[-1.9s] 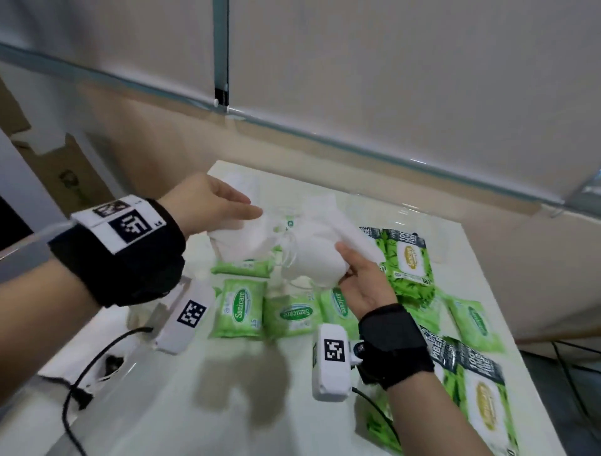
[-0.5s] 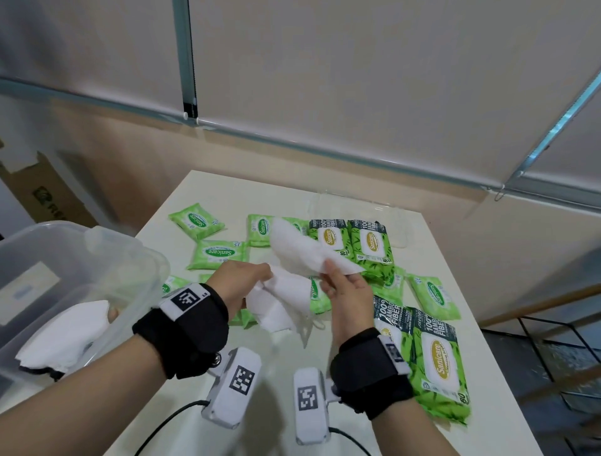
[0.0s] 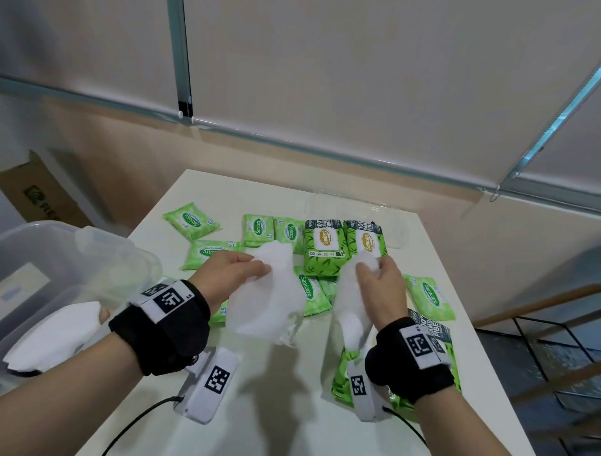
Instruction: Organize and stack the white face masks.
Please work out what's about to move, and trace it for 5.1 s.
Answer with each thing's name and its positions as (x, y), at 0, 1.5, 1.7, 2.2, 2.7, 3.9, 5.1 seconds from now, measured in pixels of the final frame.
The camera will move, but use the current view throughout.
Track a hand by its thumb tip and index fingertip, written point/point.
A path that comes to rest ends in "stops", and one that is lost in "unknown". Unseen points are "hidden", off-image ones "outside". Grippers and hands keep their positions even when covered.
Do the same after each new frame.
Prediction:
stack of white face masks: (266, 296) (285, 312) (285, 321) (270, 330) (252, 297) (267, 294) (284, 325)
left hand: (275, 269)/(265, 276) (292, 275)/(291, 261) (295, 295)/(280, 289) (292, 299)/(283, 297) (264, 264)/(257, 256) (268, 260)/(269, 266) (297, 284)/(282, 275)
right hand: (354, 262)/(361, 268) (293, 325)/(293, 317) (298, 311)/(296, 296) (302, 300)/(303, 297) (323, 285)/(320, 273) (312, 282)/(315, 276) (281, 299)/(275, 282)

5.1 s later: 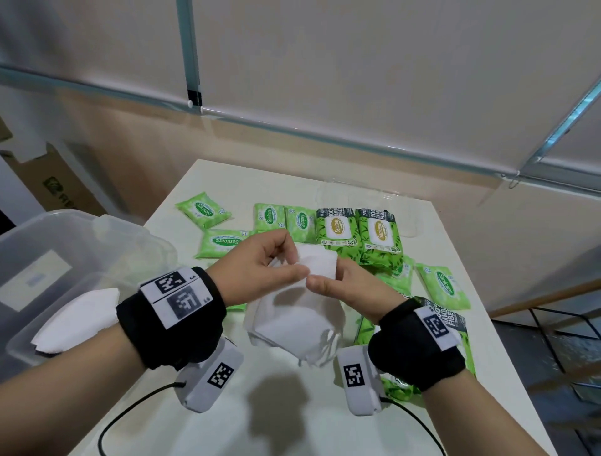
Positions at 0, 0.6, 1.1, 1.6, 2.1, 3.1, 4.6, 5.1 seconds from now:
stack of white face masks: (299, 310) (311, 286) (317, 291) (299, 294) (297, 262) (294, 285) (286, 263) (285, 264)
left hand: (311, 270)/(296, 261) (271, 280)/(292, 239) (305, 334)/(308, 248) (304, 249)/(303, 253) (301, 252)/(297, 234) (316, 271)/(305, 247) (293, 244)/(288, 231) (294, 264)/(288, 243)
right hand: (296, 285)/(289, 269) (301, 254)/(300, 248) (312, 235)/(314, 252) (309, 255)/(296, 269) (326, 266)/(331, 273) (302, 239)/(307, 266) (312, 274)/(312, 284) (316, 277)/(323, 287)

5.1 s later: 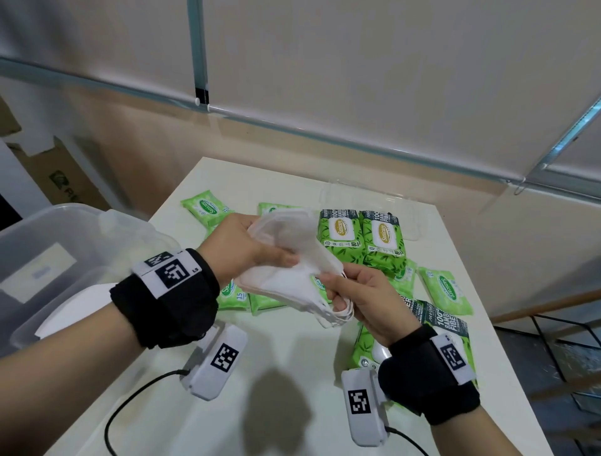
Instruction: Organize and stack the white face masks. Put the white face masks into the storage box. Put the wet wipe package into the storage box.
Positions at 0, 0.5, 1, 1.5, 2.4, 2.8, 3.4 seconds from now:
stack of white face masks: (289, 263) (271, 254) hidden hidden hidden hidden hidden
left hand: (299, 264)/(293, 242) (276, 258)/(273, 235) unknown
right hand: (320, 278)/(327, 288) (309, 325)/(302, 307) unknown

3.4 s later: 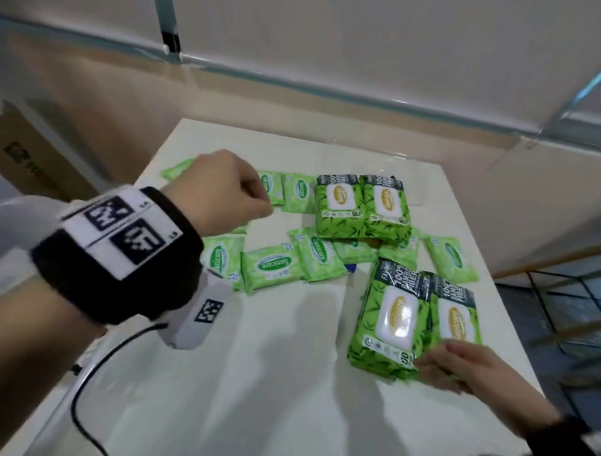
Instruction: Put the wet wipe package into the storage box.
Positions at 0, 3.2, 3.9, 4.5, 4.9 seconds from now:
stack of white face masks: hidden (106, 313) outside outside outside
small clear tub of masks: hidden (64, 346) outside outside outside
large green wet wipe pack: (454, 320) (165, 286) (159, 201) (50, 266) (57, 299)

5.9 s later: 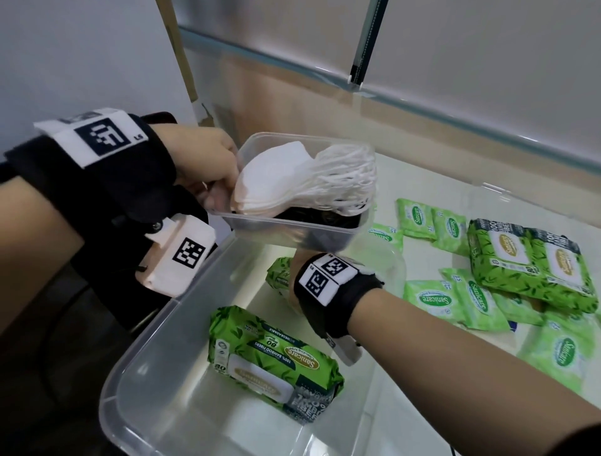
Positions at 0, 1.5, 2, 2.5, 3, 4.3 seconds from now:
stack of white face masks: (296, 179) (351, 191) (350, 201) (339, 201) (319, 200) (346, 283)
small clear tub of masks: (296, 197) (356, 207) (351, 217) (343, 217) (321, 215) (343, 307)
large green wet wipe pack: (274, 363) (267, 335) (289, 314) (301, 303) (305, 302) hidden
large green wet wipe pack: (285, 277) (327, 273) (327, 273) (327, 273) (327, 273) hidden
left hand: (226, 192)/(236, 194) (282, 198)/(287, 209) (278, 202)/(285, 212) (270, 203)/(278, 216) (246, 206)/(251, 212) (539, 225)/(525, 224)
right hand: (302, 298)/(301, 288) (274, 372)/(288, 324) (280, 316)/(288, 277) (305, 291)/(308, 247) (314, 297)/(316, 276) outside

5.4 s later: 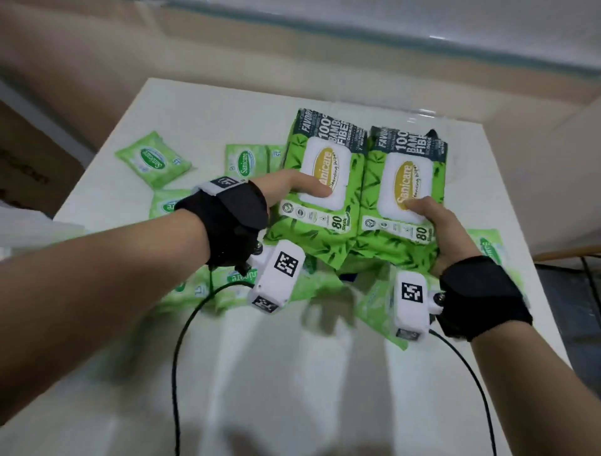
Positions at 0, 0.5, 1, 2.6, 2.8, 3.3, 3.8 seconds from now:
large green wet wipe pack: (317, 183) hidden hidden outside stops
large green wet wipe pack: (402, 196) hidden hidden hidden (122, 390) (126, 399) (127, 373)

